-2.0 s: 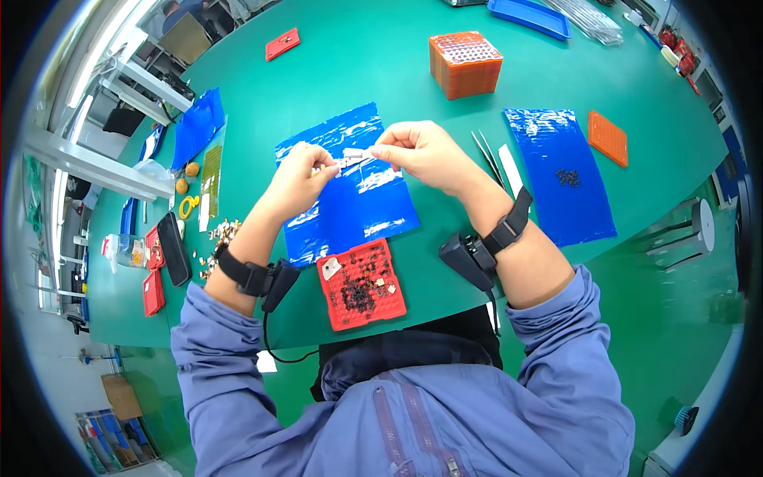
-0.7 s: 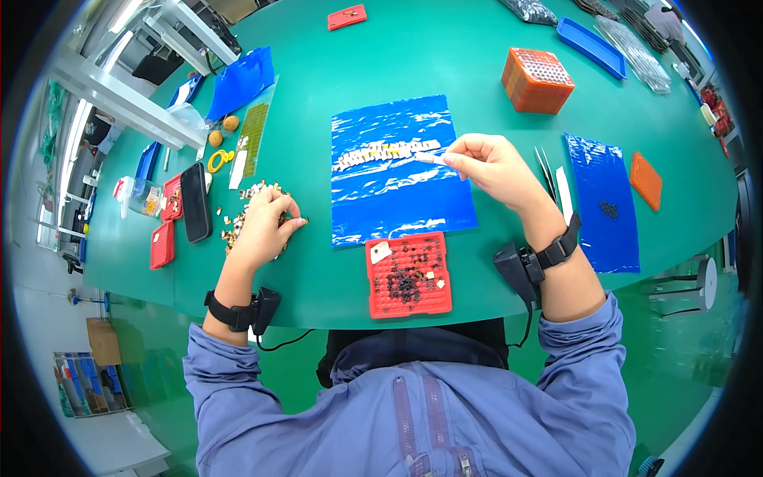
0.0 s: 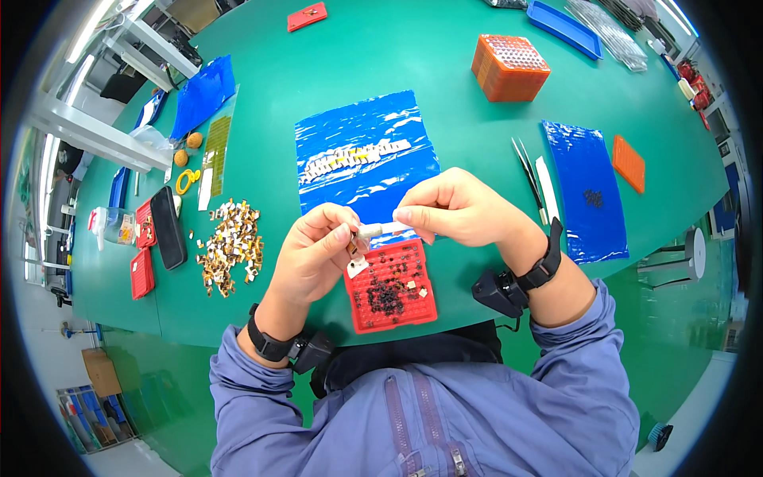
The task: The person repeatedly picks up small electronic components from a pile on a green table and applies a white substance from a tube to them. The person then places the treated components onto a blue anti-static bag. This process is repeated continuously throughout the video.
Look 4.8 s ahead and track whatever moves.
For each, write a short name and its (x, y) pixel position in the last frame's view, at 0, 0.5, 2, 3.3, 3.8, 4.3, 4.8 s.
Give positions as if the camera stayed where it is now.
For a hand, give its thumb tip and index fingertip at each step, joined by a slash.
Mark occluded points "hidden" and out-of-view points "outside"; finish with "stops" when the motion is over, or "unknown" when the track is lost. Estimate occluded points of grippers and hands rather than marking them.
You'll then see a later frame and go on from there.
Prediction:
white pen-like tube tool: (387, 228) (387, 230) (398, 242) (399, 175) (408, 130) (406, 135) (414, 141)
small electronic component: (354, 235) (355, 239) (365, 252) (359, 243) (376, 152) (380, 149) hidden
left hand: (342, 229)/(348, 221) (342, 224)/(343, 232) (355, 244)/(353, 244) (349, 247)/(351, 238) (374, 155)/(366, 151) (377, 152)/(371, 146) (270, 168)/(262, 163)
right hand: (400, 219)/(410, 234) (402, 239)/(400, 229) (407, 241)/(406, 243) (408, 181)/(412, 181) (417, 138)/(424, 143) (416, 139)/(423, 144) (421, 148)/(427, 152)

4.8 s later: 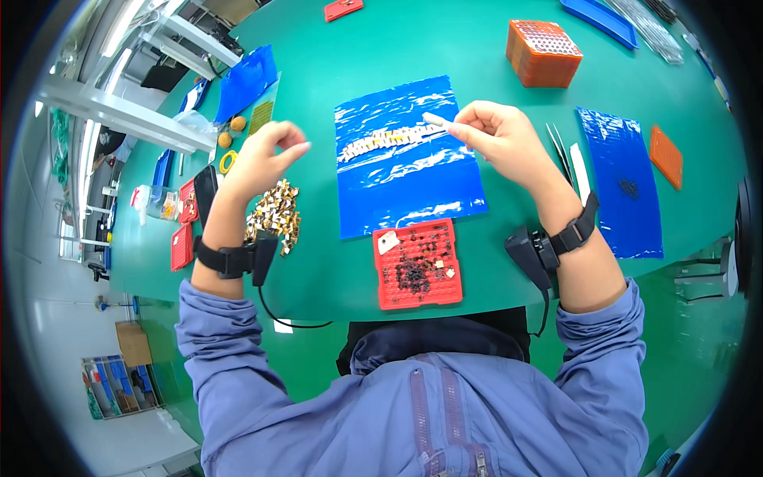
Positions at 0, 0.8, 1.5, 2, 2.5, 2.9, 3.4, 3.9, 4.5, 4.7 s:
white pen-like tube tool: (444, 123) (442, 132) (436, 140) (426, 155) (408, 208) (413, 207) (423, 207) (419, 219) (422, 225) (428, 226)
small electronic component: hidden hidden (278, 198) (336, 215) (377, 211) (383, 208) (381, 215) (384, 225) (388, 228) (394, 233)
left hand: (306, 149)/(299, 144) (290, 205)/(286, 199) (274, 201)/(275, 195) (328, 217)/(337, 211) (366, 212)/(366, 203) (373, 199)/(375, 202) (370, 206)/(374, 210) (375, 217)/(377, 220) (381, 223)/(381, 223) (387, 227)/(386, 226)
right hand: (450, 130)/(458, 134) (448, 135)/(457, 142) (445, 146)/(449, 147) (439, 163)/(444, 163) (422, 209)/(421, 216) (423, 204)/(431, 211) (419, 209)/(434, 215) (426, 219)/(435, 227) (431, 231)/(449, 240) (429, 229)/(439, 232)

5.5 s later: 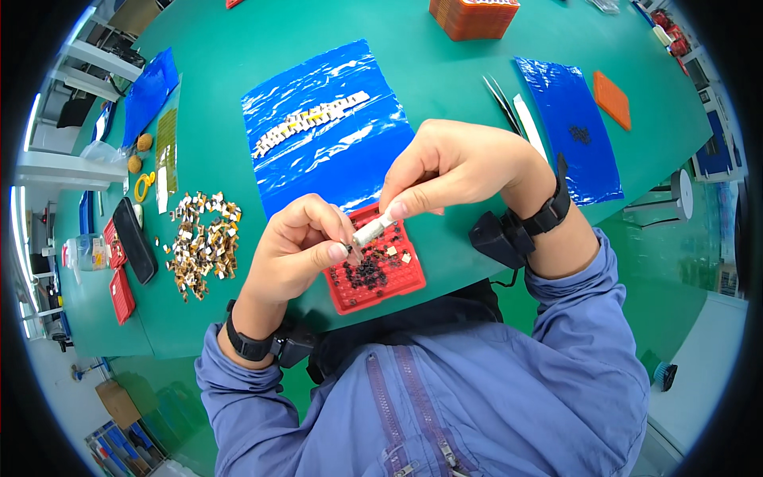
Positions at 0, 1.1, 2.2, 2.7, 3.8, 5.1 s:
white pen-like tube tool: (381, 223) (364, 217) (391, 210) (401, 202) (408, 210) (454, 173)
small electronic component: (349, 249) (329, 236) (359, 270) (362, 275) (360, 275) (314, 152)
left hand: (342, 247)/(333, 240) (320, 234)/(313, 227) (353, 273)/(342, 261) (357, 288)/(344, 272) (354, 281)/(341, 271) (310, 154)/(306, 152)
right hand: (393, 220)/(396, 220) (380, 216)/(386, 211) (399, 201)/(402, 206) (401, 186)/(409, 203) (422, 218)/(409, 212) (455, 153)/(444, 194)

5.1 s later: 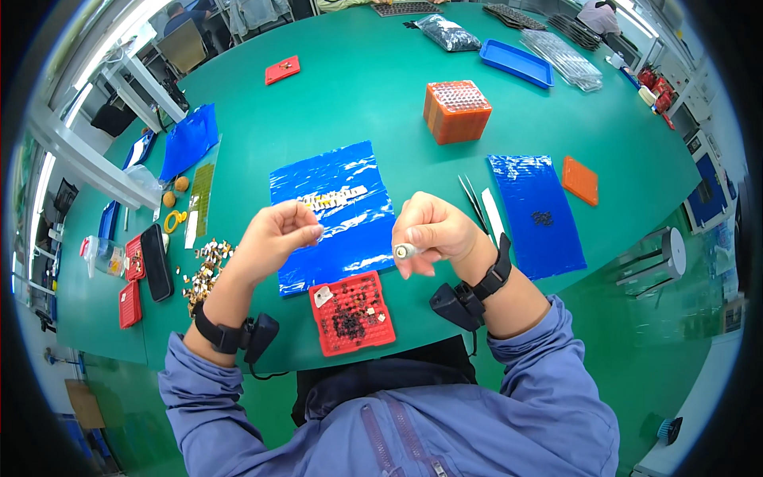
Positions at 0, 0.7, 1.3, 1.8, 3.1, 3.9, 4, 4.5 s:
white pen-like tube tool: (409, 249) (391, 199) (395, 201) (387, 214) (351, 280) (344, 281) (345, 282) (347, 286)
small electronic component: (322, 228) (350, 195) hidden hidden hidden hidden hidden hidden
left hand: (319, 229)/(316, 227) (346, 199)/(341, 194) (312, 196)/(307, 184) (251, 277)/(240, 274) (318, 288)/(316, 285) (315, 289)/(312, 286) (315, 290)/(313, 288) (317, 295)/(312, 292)
right hand: (408, 236)/(403, 264) (390, 183)/(383, 214) (391, 189)/(383, 215) (383, 203)/(379, 227) (358, 273)/(365, 281) (355, 277)/(360, 278) (356, 278)/(360, 278) (357, 285)/(361, 281)

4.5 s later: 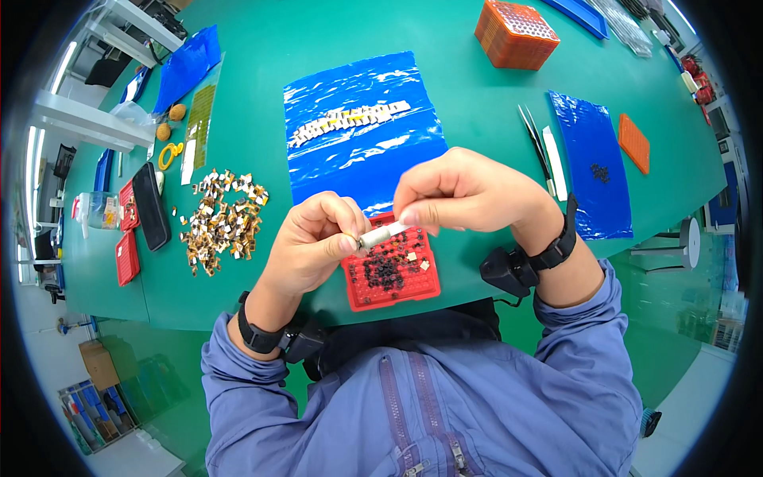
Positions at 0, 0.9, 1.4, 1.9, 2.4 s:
white pen-like tube tool: (391, 229) (399, 232) (398, 231) (421, 207) (409, 178)
small electronic component: (359, 243) (364, 249) (365, 243) (374, 263) (393, 331)
left hand: (351, 241)/(343, 236) (359, 249)/(350, 241) (362, 245)/(355, 237) (368, 264)/(359, 254) (370, 264)/(366, 263)
right hand: (406, 228)/(408, 222) (407, 221)/(410, 226) (410, 232)/(415, 233) (425, 227)/(427, 212) (413, 196)/(418, 187)

